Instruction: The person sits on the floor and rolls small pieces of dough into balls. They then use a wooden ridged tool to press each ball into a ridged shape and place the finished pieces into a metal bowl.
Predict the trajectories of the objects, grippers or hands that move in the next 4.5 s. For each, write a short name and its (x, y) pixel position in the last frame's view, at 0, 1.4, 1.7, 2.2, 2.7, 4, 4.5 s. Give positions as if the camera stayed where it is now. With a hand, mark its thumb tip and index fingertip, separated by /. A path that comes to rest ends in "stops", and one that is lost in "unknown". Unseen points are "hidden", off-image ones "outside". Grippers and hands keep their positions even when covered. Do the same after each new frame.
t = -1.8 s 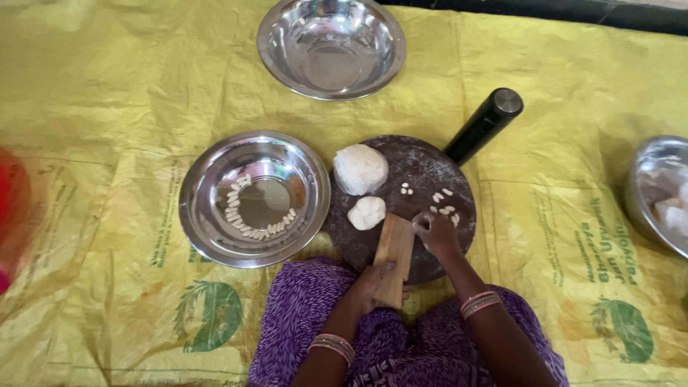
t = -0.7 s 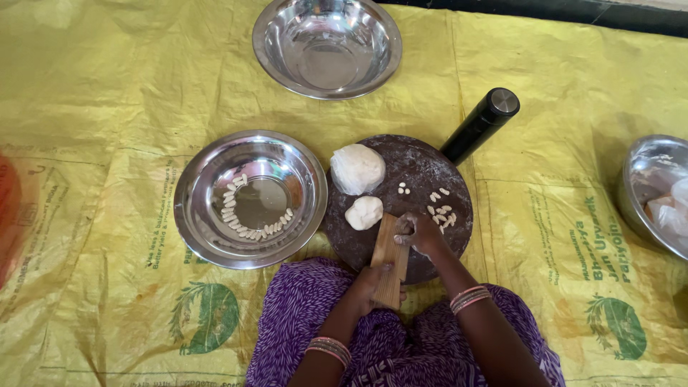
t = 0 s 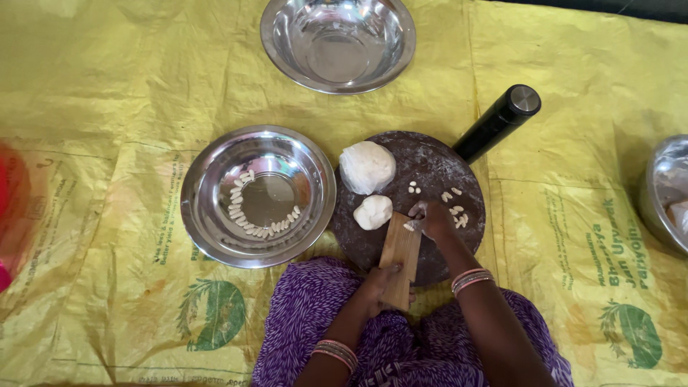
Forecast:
tiny dough piece: (417, 190) (418, 192) (414, 219) (412, 239) (408, 233) (415, 222) hidden
right hand: (408, 225)/(413, 216) (420, 196)/(420, 193) (413, 221)/(415, 216) (408, 243)/(411, 234) (407, 235)/(415, 226) (413, 225)/(411, 219) (417, 198)/(412, 188)

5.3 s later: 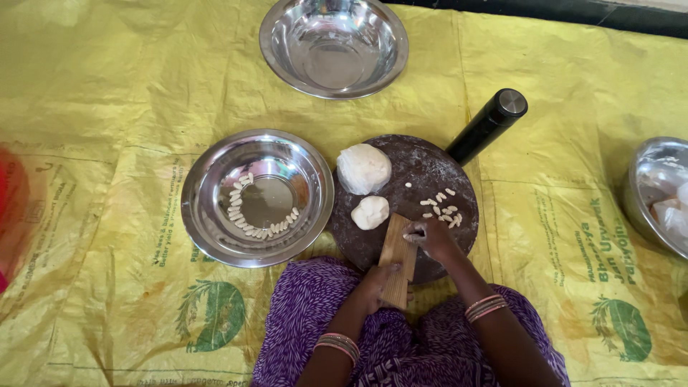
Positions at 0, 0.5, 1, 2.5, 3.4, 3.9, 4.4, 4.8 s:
tiny dough piece: (409, 185) (409, 185) (409, 185) (409, 185) (407, 238) (406, 239) (404, 230) (406, 223)
right hand: (405, 239)/(406, 233) (400, 239)/(408, 226) (403, 228)/(412, 222) (423, 187)/(417, 179) (404, 240)/(404, 234) (402, 242)/(404, 236) (404, 229)/(408, 223) (410, 218)/(407, 215)

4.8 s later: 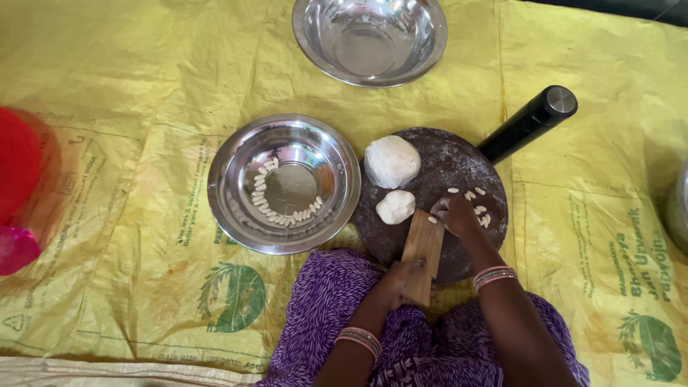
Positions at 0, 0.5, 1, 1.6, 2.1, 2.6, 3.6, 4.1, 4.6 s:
wooden ridged board: (420, 256) (425, 259) (423, 254) (424, 257) (424, 257) (426, 264) (376, 217) (380, 229) (380, 229)
steel bowl with shaped dough pieces: (284, 184) (284, 184) (284, 184) (284, 184) (284, 184) (284, 184) (284, 184) (285, 187) (314, 155)
small flattened dough lump: (396, 206) (396, 206) (396, 206) (392, 209) (453, 158) stops
tiny dough piece: (432, 219) (446, 216) (452, 248) (437, 246) (440, 241) (448, 238) (446, 242) (449, 240) (472, 238)
left hand: (423, 260)/(428, 272) (423, 264)/(422, 266) (418, 259)/(395, 236) (409, 210)/(411, 202) (459, 159)/(466, 146) (443, 223)/(437, 187) (379, 221)/(366, 199) (264, 230)/(257, 232) (261, 211)/(255, 205)
right hand: (437, 214)/(434, 211) (442, 217)/(443, 211) (460, 251)/(455, 246) (447, 245)/(442, 241) (451, 243)/(448, 239) (460, 238)/(454, 231) (457, 245)/(451, 237) (460, 246)/(455, 235) (481, 243)/(478, 234)

